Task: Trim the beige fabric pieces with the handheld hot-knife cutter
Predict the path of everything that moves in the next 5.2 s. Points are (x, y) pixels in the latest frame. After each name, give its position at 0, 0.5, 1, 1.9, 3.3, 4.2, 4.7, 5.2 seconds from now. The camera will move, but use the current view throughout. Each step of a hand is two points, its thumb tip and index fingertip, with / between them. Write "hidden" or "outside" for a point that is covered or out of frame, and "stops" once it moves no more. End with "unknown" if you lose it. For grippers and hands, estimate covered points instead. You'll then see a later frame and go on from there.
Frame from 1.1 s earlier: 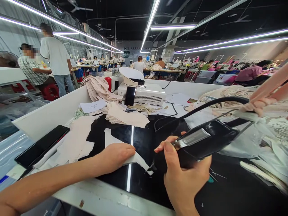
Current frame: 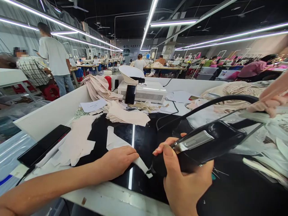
black handheld hot-knife cutter: (199, 146) (199, 148) (199, 145) (188, 130) (186, 136) (181, 125) (180, 125) (181, 128)
left hand: (129, 158)/(136, 161) (141, 190)/(142, 166) (142, 197)/(142, 167) (141, 197)/(142, 168) (136, 198)/(140, 170) (139, 200)/(141, 172) (139, 199)/(141, 172) (139, 197)/(141, 171)
right hand: (161, 138)/(177, 144) (161, 141)/(179, 144) (162, 136)/(182, 135) (158, 126)/(170, 130) (158, 129)/(174, 130) (155, 121)/(169, 121) (153, 122)/(167, 121) (155, 124)/(169, 123)

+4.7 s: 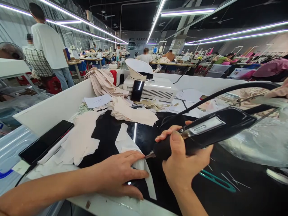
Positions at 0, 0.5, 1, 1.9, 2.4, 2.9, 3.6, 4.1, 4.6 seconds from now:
black handheld hot-knife cutter: (205, 131) (207, 135) (210, 131) (246, 148) (233, 145) (242, 153) (238, 172) (222, 153) (218, 148)
beige fabric piece: (132, 150) (132, 150) (139, 159) (138, 168) (134, 167) (132, 171) (132, 176) (132, 179) (132, 179)
left hand: (146, 205)/(147, 176) (146, 203)/(147, 175) (128, 160)/(134, 163) (136, 163)/(139, 171) (148, 170)/(150, 174) (147, 172)/(151, 171) (142, 180)/(150, 180) (143, 180)/(151, 181) (143, 182)/(151, 181)
right hand: (169, 125)/(184, 124) (172, 128)/(188, 127) (176, 124)/(189, 128) (201, 137)/(213, 135) (189, 136)/(205, 134) (192, 140)/(210, 137) (185, 153)/(207, 146) (181, 143)/(200, 136) (176, 138)/(197, 132)

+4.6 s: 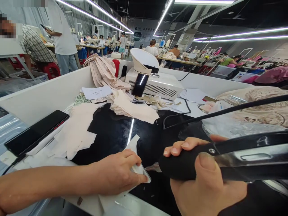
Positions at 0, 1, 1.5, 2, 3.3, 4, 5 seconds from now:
black handheld hot-knife cutter: (241, 160) hidden (251, 160) (234, 148) (230, 149) (205, 134) (272, 146)
beige fabric piece: (127, 175) (124, 180) (124, 179) (126, 182) (125, 182) (127, 181) (123, 177)
left hand: (139, 179)/(147, 179) (134, 177)/(137, 167) (133, 177)/(138, 168) (135, 181)/(139, 170) (130, 170)/(134, 164) (131, 170)/(137, 164) (127, 152)/(133, 149)
right hand: (186, 142)/(211, 138) (185, 145)/(203, 142) (184, 139)/(200, 136) (178, 132)/(196, 131) (175, 137)/(198, 132) (164, 127)/(187, 123) (196, 136)/(202, 131)

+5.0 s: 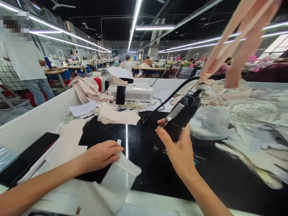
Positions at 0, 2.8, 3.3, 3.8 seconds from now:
beige fabric piece: (118, 179) (133, 210) stops
left hand: (118, 155)/(124, 151) (167, 213)/(162, 211) (166, 213)/(158, 210) (165, 211)/(153, 207)

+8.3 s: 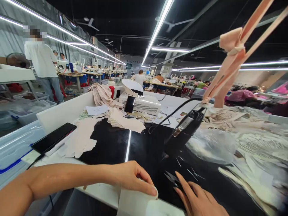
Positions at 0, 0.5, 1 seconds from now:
beige fabric piece: (136, 202) (126, 160) (127, 118)
left hand: (164, 208)/(153, 198) (141, 156)/(137, 155) (123, 106)/(122, 109)

